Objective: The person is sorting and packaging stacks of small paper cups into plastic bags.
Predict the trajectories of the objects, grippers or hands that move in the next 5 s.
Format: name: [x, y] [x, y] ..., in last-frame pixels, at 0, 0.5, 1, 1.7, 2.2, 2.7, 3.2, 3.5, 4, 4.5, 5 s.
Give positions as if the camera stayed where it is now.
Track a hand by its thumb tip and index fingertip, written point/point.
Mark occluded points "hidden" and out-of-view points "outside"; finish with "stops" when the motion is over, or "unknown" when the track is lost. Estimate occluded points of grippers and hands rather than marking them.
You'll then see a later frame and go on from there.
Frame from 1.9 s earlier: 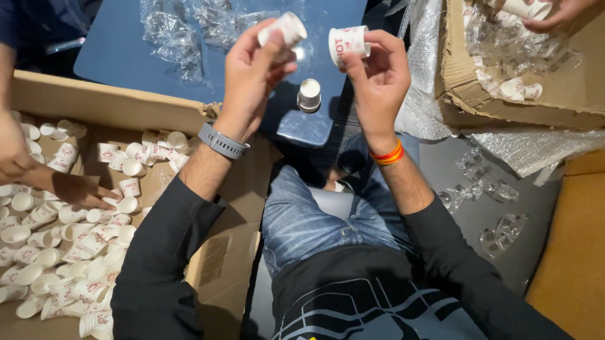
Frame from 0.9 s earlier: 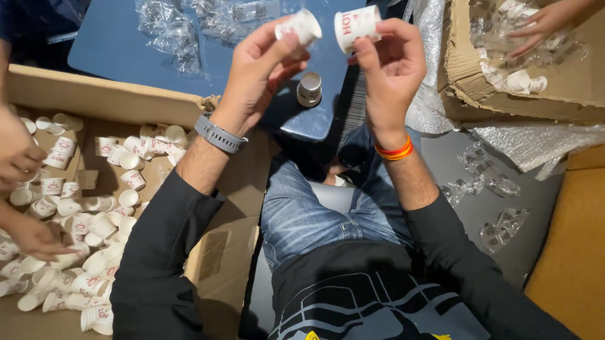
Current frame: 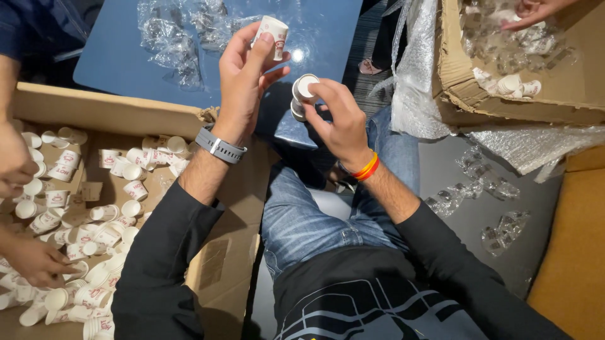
white paper cup with red print: [270, 39] [284, 48] [296, 79] [295, 96] [297, 95] [296, 96] [297, 96] [298, 97] [310, 96] stops
left hand: [264, 37]/[267, 24] [278, 49]/[275, 31] [302, 79]/[290, 59] [301, 113]/[287, 86] [301, 115]/[287, 90] [299, 111]/[291, 86] [300, 111]/[290, 88] [305, 106]/[292, 83] [148, 157]/[136, 156] [170, 198]/[168, 186] unknown
right hand: [305, 105]/[310, 84] [297, 111]/[311, 78] [287, 114]/[304, 82] [294, 118]/[297, 82] [295, 118]/[298, 80] [291, 118]/[299, 81] [290, 118]/[298, 82] [290, 118]/[298, 82] [290, 109]/[302, 73] [300, 114]/[324, 80] [300, 123]/[342, 84]

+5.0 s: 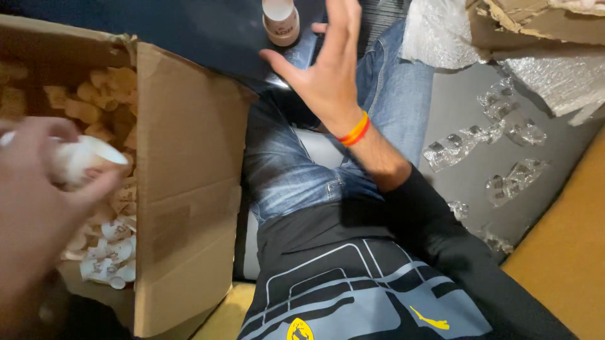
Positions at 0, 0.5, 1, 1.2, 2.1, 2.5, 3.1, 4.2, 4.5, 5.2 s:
white paper cup with red print: hidden [379, 105] [368, 86] [352, 83] [339, 78] [335, 81] [329, 83] [344, 87] [349, 85] [337, 83]
white paper cup with red print: hidden hidden [328, 58] [304, 63] [303, 85] [303, 88] [301, 91] [297, 86] [302, 82] [290, 82]
right hand: [269, 51]/outside [418, 92]/[377, 47] [359, 86]/[365, 50] [332, 92]/[352, 48] [317, 88]/[335, 60] [313, 96]/[328, 60] [308, 97]/[322, 62] [312, 100]/[328, 71] [314, 95]/[331, 66] [304, 97]/[323, 69]

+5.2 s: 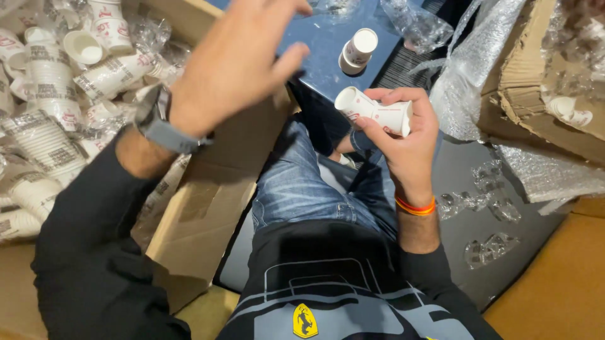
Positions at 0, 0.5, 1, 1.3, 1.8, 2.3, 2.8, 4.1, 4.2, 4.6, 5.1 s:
stack of upside-down paper cups: [354, 57] [354, 57] [354, 57] [354, 57] [354, 57] [354, 57] [352, 10] [349, 23] stops
white paper cup with red print: [391, 117] [433, 96] [426, 75] [402, 52] [354, 43] [357, 11] [340, 1] [354, 7] stops
white paper cup with red print: [354, 105] [361, 33] [365, 30] [361, 56] hidden hidden hidden hidden hidden hidden hidden
clear plastic bag: hidden hidden hidden hidden hidden outside [325, 8] outside stops
white paper cup with red print: hidden hidden hidden hidden hidden [111, 46] [111, 46] [111, 46] [111, 46] [111, 46] [108, 23]
white paper cup with red print: hidden hidden hidden hidden hidden [103, 23] [103, 23] [103, 23] [103, 23] [103, 23] [128, 44]
right hand: [362, 121]/[386, 101] [417, 89]/[448, 74] [400, 85]/[454, 65] [384, 65]/[413, 37] [337, 63]/[353, 32] outside [352, 25]/outside outside outside [411, 91]/[419, 85] [378, 150]/[386, 135]

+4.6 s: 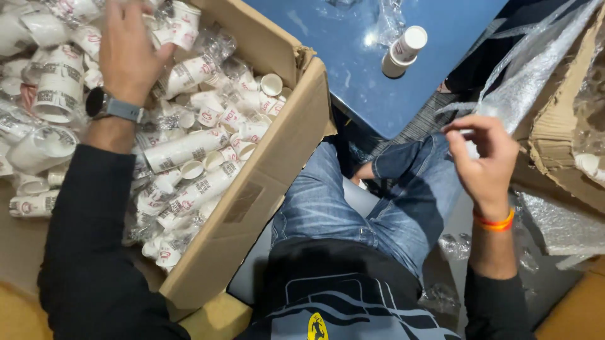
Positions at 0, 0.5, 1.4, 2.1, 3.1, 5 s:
stack of upside-down paper cups: [401, 55] [401, 55] [401, 55] [401, 55] [401, 55] [399, 72]
white paper cup with red print: [180, 33] [201, 18] [509, 19] [419, 60] [422, 63] hidden
white paper cup with red print: [185, 15] [212, 38] [402, 52] [397, 37] [459, 55] [406, 63]
left hand: [174, 50]/[154, 22] [224, 64]/[191, 9] [408, 81]/[409, 52] [408, 53]/[405, 37] [386, 67]/[392, 41] [96, 94]/[97, 84]
right hand: [456, 128]/[464, 125] [419, 178]/[432, 165] [480, 40]/[539, 15] [406, 70]/[435, 46] [435, 74]/[474, 34] [384, 79]/[411, 55]

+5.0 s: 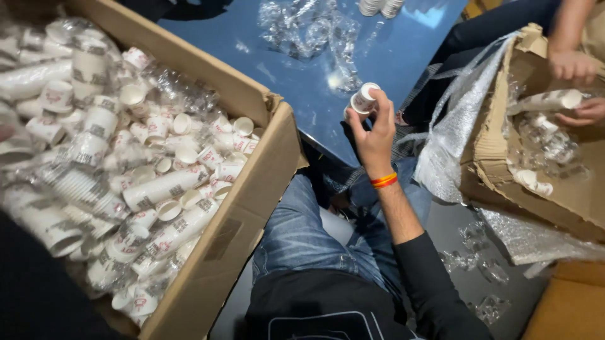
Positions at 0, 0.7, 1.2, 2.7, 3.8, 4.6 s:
stack of upside-down paper cups: [361, 104] [349, 84] [360, 98] stops
white paper cup with red print: [367, 96] [363, 71] [361, 89] hidden hidden hidden
white paper cup with red print: hidden hidden [190, 80] [362, 90] [367, 90] hidden
white paper cup with red print: hidden hidden hidden [348, 95] [344, 84] [375, 86]
right hand: [349, 110]/[370, 89] [347, 87]/[372, 70] [355, 122]/[397, 105] [381, 95]/[397, 64] [357, 103]/[371, 79] [361, 96]/[371, 81]

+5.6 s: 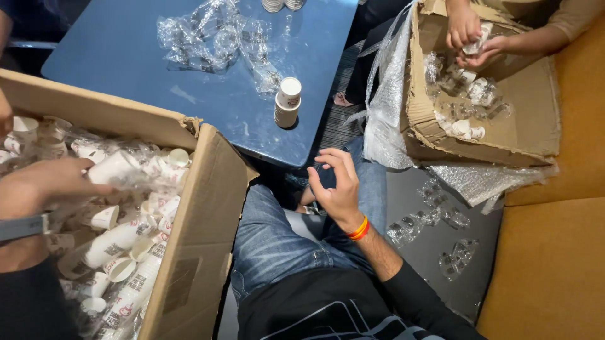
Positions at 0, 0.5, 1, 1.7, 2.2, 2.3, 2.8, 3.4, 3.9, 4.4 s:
stack of paper cups in plastic sleeve: [118, 170] [107, 171] [97, 171] [114, 169] [138, 167] [138, 167] [138, 167] [138, 167] [138, 167] hidden
white paper cup with red print: hidden hidden hidden hidden [114, 145] [109, 138] [121, 92] [314, 82] [300, 88] [300, 88]
white paper cup with red print: hidden hidden hidden hidden [126, 145] [124, 140] [145, 94] [261, 164] [262, 152] [321, 68]
right hand: [310, 170]/[318, 158] [307, 172]/[314, 160] [306, 175]/[310, 167] [308, 178]/[309, 173] [307, 180]/[308, 174] [306, 180]/[308, 174] [302, 179]/[310, 166] [315, 93]/[326, 62] [269, 177]/[269, 150] [312, 75]/[323, 67]

